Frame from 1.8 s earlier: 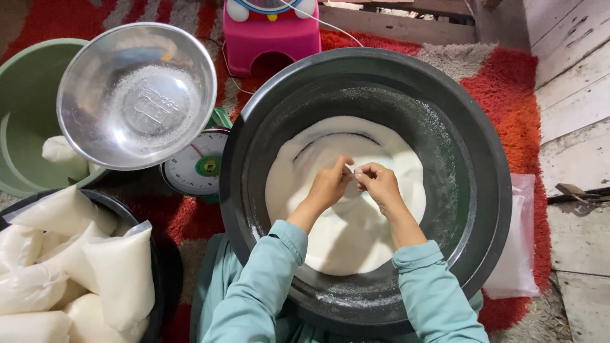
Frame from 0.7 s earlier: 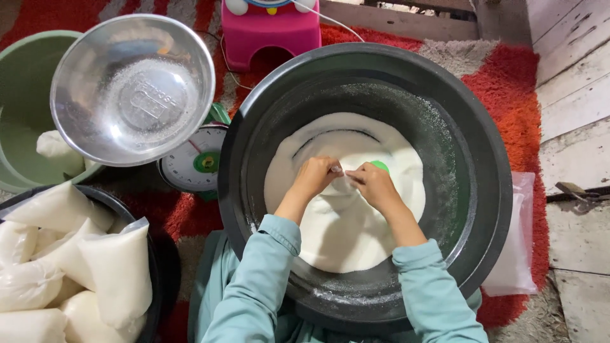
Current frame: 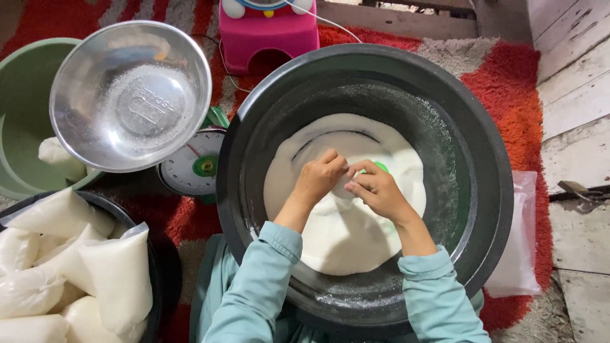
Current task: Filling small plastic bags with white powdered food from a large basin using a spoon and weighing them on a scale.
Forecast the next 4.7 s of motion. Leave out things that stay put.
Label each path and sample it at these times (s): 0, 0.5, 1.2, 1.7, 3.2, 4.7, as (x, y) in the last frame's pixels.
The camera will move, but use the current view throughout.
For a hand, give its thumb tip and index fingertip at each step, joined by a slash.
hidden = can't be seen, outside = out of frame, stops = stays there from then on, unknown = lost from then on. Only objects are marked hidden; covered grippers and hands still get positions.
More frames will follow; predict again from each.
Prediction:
left hand: (343, 167)/(338, 167) (351, 151)/(348, 168) (342, 181)/(345, 165) (345, 188)/(349, 151) (337, 184)/(335, 182) (337, 187)/(337, 187)
right hand: (349, 183)/(360, 194) (373, 155)/(368, 173) (353, 181)/(358, 173) (354, 177)/(354, 175) (351, 184)/(349, 176) (352, 170)/(350, 176)

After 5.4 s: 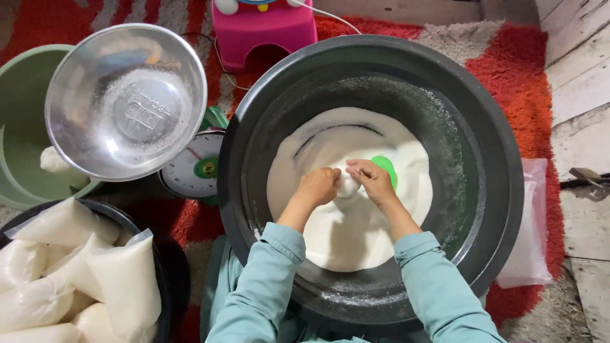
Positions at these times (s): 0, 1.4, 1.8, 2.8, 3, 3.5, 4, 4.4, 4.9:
filled plastic bag of white powder: (347, 187) (348, 183) (346, 187) (347, 187) (348, 189) (350, 186) (344, 182) (351, 171) (346, 153)
left hand: (333, 186)/(337, 183) (348, 179)/(351, 172) (345, 177)/(342, 166) (345, 178)/(341, 173) (345, 184)/(344, 180) (346, 181)/(342, 182) (328, 168)/(326, 171) (330, 157)/(326, 175) (362, 162)/(335, 129)
right hand: (350, 171)/(347, 170) (360, 171)/(356, 166) (351, 180)/(345, 177) (356, 175)/(348, 174) (355, 176)/(349, 176) (353, 177)/(353, 167) (344, 190)/(348, 157) (350, 191)/(352, 154) (411, 162)/(435, 127)

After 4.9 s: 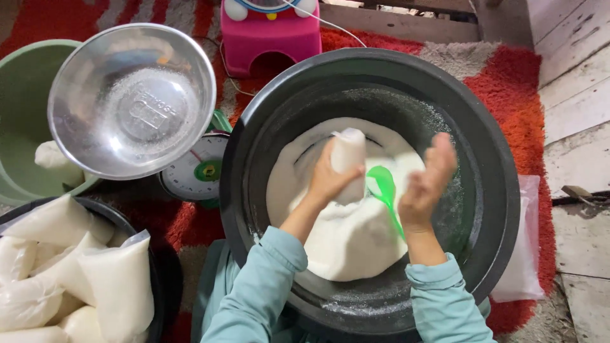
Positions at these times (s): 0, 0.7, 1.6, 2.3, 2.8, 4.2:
filled plastic bag of white powder: (348, 162) (360, 173) (389, 169) (193, 218) (2, 156) (66, 169)
left hand: (363, 171)/(338, 138) (353, 194)/(355, 153) (380, 193)/(369, 150) (65, 277)/outside outside (317, 191)/(316, 179)
right hand: (413, 173)/(436, 141) (396, 166)/(411, 135) (445, 166)/(427, 153) (424, 226)/(412, 218) (429, 202)/(422, 198) (486, 258)/(481, 256)

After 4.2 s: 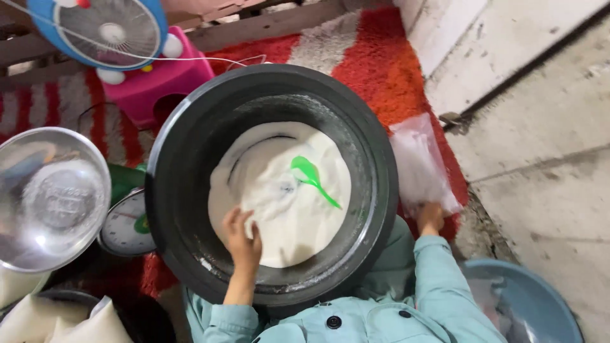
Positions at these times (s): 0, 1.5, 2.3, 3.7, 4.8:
green plastic spoon: (311, 176) (311, 176) (319, 167) (304, 221) (300, 177)
clear plastic bag: (419, 167) (270, 160) (240, 156) (240, 157) (257, 170)
left hand: (247, 203)/(243, 194) (249, 171)/(248, 168) (227, 178)/(217, 163) (263, 189)/(263, 165) (288, 194)/(289, 159)
right hand: (420, 191)/(417, 191) (355, 150)/(361, 144) (328, 187)/(336, 177) (319, 214)/(315, 213) (313, 174)/(315, 172)

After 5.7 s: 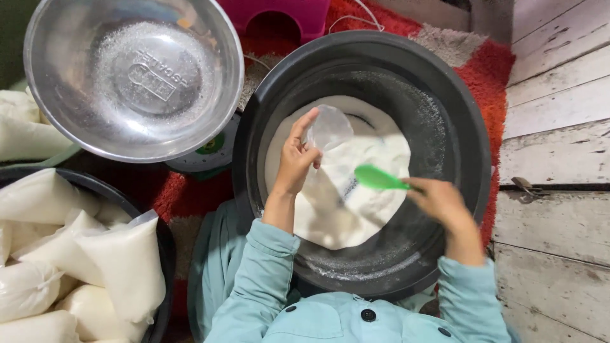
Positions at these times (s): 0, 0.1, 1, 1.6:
green plastic spoon: (379, 179) (360, 189) (343, 224) (412, 183)
clear plastic bag: (327, 138) (325, 141) (329, 173) (369, 170)
left hand: (317, 157)/(317, 111) (316, 155)/(312, 112) (324, 166)/(327, 121) (356, 190)/(377, 145)
right hand: (412, 196)/(408, 185) (384, 198)/(380, 190) (357, 227)/(349, 224) (457, 209)/(441, 193)

